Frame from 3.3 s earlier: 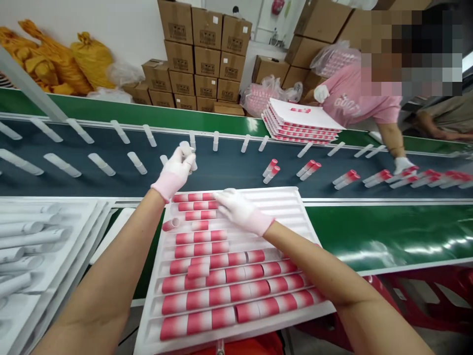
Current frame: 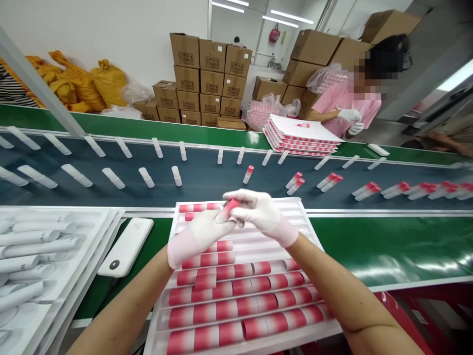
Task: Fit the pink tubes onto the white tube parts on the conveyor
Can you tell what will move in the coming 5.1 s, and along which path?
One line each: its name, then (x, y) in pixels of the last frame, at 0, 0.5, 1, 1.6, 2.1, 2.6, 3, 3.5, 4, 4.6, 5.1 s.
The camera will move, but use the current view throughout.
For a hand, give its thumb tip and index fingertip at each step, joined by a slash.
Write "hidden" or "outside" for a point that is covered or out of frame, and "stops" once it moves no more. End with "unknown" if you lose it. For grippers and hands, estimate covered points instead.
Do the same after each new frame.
white tube: (222, 215) (251, 181) (289, 184) stops
pink tube: (232, 207) (258, 173) (280, 174) stops
white tube: (177, 176) (177, 176) (183, 173) (205, 207) (211, 191) (246, 176) stops
pink tube: (214, 207) (214, 207) (207, 206) (224, 187) (228, 181) (250, 169) stops
white tube: (146, 177) (146, 177) (146, 177) (146, 177) (146, 177) (172, 176) (159, 193) (191, 229) (197, 222) (194, 179) (249, 186)
pink tube: (207, 216) (207, 216) (207, 216) (207, 216) (207, 216) (207, 216) (206, 215) (223, 199) (217, 208) (211, 182) (233, 181)
white tube: (114, 178) (114, 178) (114, 178) (114, 178) (114, 178) (114, 178) (114, 178) (114, 178) (114, 178) (114, 178) (159, 170)
left hand: (235, 220)/(235, 227) (189, 176)/(168, 160) (187, 175)/(186, 175) (218, 211)/(216, 217) (209, 203)/(203, 182) (181, 181)/(180, 179) (173, 194)/(175, 184) (210, 219)/(215, 214) (216, 219)/(216, 219) (207, 201)/(200, 193) (172, 178)/(165, 171)
right hand: (230, 211)/(224, 197) (254, 177)/(254, 176) (218, 210)/(205, 207) (225, 190)/(219, 177) (225, 181)/(227, 179) (219, 190)/(216, 182) (213, 220)/(207, 219) (226, 200)/(217, 184) (208, 219)/(208, 206) (210, 188)/(212, 180) (254, 181)/(260, 178)

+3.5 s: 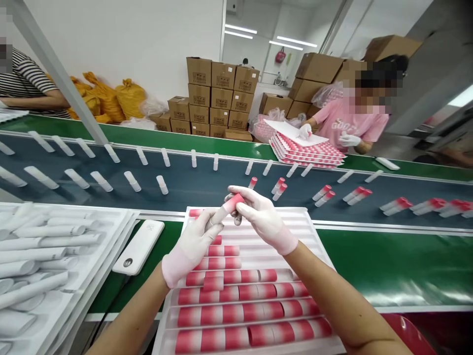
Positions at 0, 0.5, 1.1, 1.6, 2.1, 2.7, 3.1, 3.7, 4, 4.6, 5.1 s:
white tube: (217, 217) (225, 210) (212, 179) (256, 193) (276, 197) stops
pink tube: (234, 203) (229, 210) (223, 187) (243, 187) (267, 186) stops
white tube: (162, 184) (162, 184) (162, 184) (175, 176) (165, 190) (198, 204) (201, 193) (230, 184) stops
pink tube: (209, 212) (209, 212) (209, 212) (209, 212) (207, 210) (218, 193) (211, 195) (234, 177) stops
white tube: (132, 180) (132, 180) (132, 180) (132, 180) (132, 180) (132, 180) (132, 180) (165, 177) (166, 184) (201, 206) (202, 210)
pink tube: (195, 213) (195, 213) (195, 213) (195, 213) (195, 213) (195, 213) (195, 213) (195, 213) (196, 215) (216, 189) (211, 204)
left hand: (221, 221)/(224, 217) (226, 221)/(225, 223) (217, 206)/(210, 198) (184, 183)/(177, 177) (177, 190)/(174, 185) (222, 220)/(223, 223) (225, 217)/(220, 220) (176, 181)/(169, 175) (173, 187)/(173, 184) (212, 214)/(211, 220) (215, 216)/(216, 214)
right hand: (236, 204)/(228, 189) (220, 220)/(219, 209) (221, 193)/(222, 185) (261, 190)/(267, 187) (214, 210)/(202, 201) (224, 198)/(222, 185) (212, 216)/(206, 205) (231, 185)/(234, 176) (192, 217)/(190, 217) (220, 187)/(213, 178) (208, 211)/(212, 201)

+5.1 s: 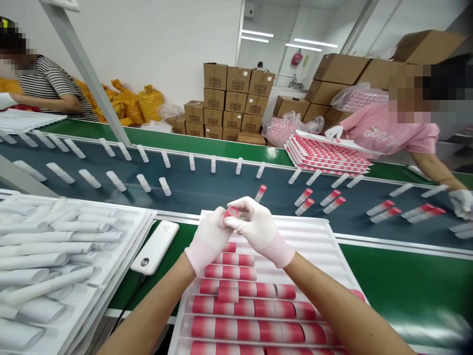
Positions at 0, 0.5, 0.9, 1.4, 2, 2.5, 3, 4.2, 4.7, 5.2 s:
white tube: (224, 219) (262, 201) (294, 209) stops
pink tube: (231, 212) (269, 192) (302, 202) stops
white tube: (165, 186) (169, 180) (184, 197) (210, 220) (220, 222) (244, 190) (286, 201) stops
pink tube: (216, 226) (216, 226) (215, 226) (225, 198) (229, 215) (250, 181) (266, 190) stops
white tube: (143, 182) (143, 182) (143, 182) (143, 182) (143, 182) (163, 185) (173, 186) (231, 232) (264, 202) (289, 208)
pink tube: (221, 235) (221, 235) (221, 235) (221, 235) (221, 235) (221, 235) (221, 235) (240, 224) (272, 194) (273, 200)
left hand: (230, 222)/(231, 220) (178, 186)/(170, 179) (180, 188)/(181, 184) (224, 226)/(217, 229) (229, 222)/(226, 231) (169, 178)/(147, 168) (179, 185)/(178, 180) (242, 242)/(233, 241) (168, 176)/(145, 169) unknown
right hand: (225, 218)/(229, 208) (264, 195)/(270, 193) (225, 226)/(210, 223) (231, 196)/(224, 182) (220, 223)/(221, 213) (247, 183)/(248, 179) (220, 242)/(221, 248) (233, 231)/(228, 218) (268, 193)/(270, 193) (237, 249)/(234, 253)

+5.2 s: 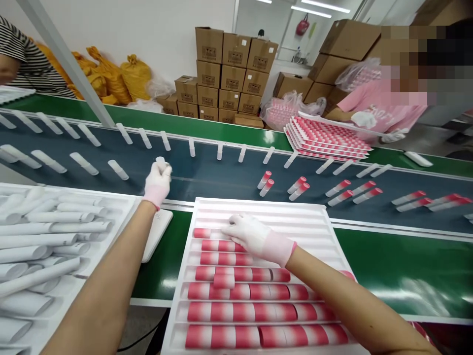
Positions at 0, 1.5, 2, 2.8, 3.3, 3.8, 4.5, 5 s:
white tube: hidden (244, 184) (284, 189) stops
pink tube: (232, 235) (249, 173) (294, 181) stops
white tube: hidden hidden hidden (239, 226) (248, 229) (261, 231) (257, 229) (281, 192)
pink tube: (243, 247) (243, 247) (243, 247) (264, 217) (269, 217) (269, 209) (277, 215) (292, 184)
right hand: (234, 236)/(230, 240) (249, 175)/(248, 169) (242, 216)/(238, 206) (258, 223)/(255, 215) (263, 219)/(254, 205) (258, 215)/(251, 195) (252, 215)/(250, 204) (285, 184)/(288, 180)

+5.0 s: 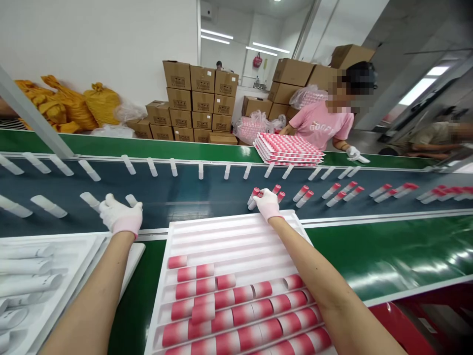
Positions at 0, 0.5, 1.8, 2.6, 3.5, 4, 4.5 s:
white tube: (253, 204) (261, 210) stops
pink tube: (260, 195) (269, 201) stops
white tube: (132, 201) (151, 199) (194, 242) (199, 241) (233, 201) stops
pink tube: (205, 270) (205, 271) (213, 221) (210, 230) (235, 194) stops
white tube: (92, 202) (92, 202) (92, 202) (92, 202) (166, 232) (196, 244) (204, 244)
pink tube: (225, 281) (225, 281) (225, 281) (225, 281) (223, 282) (228, 220) (222, 219)
left hand: (144, 200)/(115, 195) (161, 208)/(156, 199) (202, 240)/(209, 248) (217, 244)/(217, 246) unknown
right hand: (257, 196)/(260, 191) (213, 277)/(200, 271) (215, 218)/(212, 208) (207, 240)/(204, 227) (225, 285)/(218, 280) (227, 225)/(223, 210) (226, 218)/(220, 203)

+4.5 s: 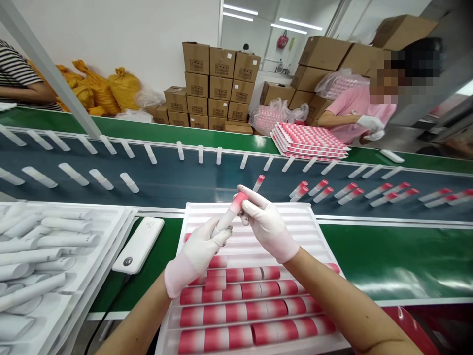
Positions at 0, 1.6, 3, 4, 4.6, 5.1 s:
white tube: (224, 221) (280, 199) stops
pink tube: (238, 202) (287, 192) stops
white tube: (129, 182) (152, 187) (213, 227) (257, 190) stops
pink tube: (218, 261) (217, 261) (223, 216) (261, 182) stops
white tube: (101, 178) (101, 178) (101, 178) hidden (193, 235) (233, 254)
pink tube: (215, 280) (215, 280) (215, 280) (215, 280) (226, 269) (246, 222)
left hand: (231, 228)/(233, 225) (162, 188)/(160, 185) (229, 236)/(222, 240) unknown
right hand: (242, 202)/(236, 188) (219, 268)/(212, 258) (222, 221)/(217, 209) (230, 224)/(229, 214) (244, 276)/(231, 276) (249, 223)/(247, 207)

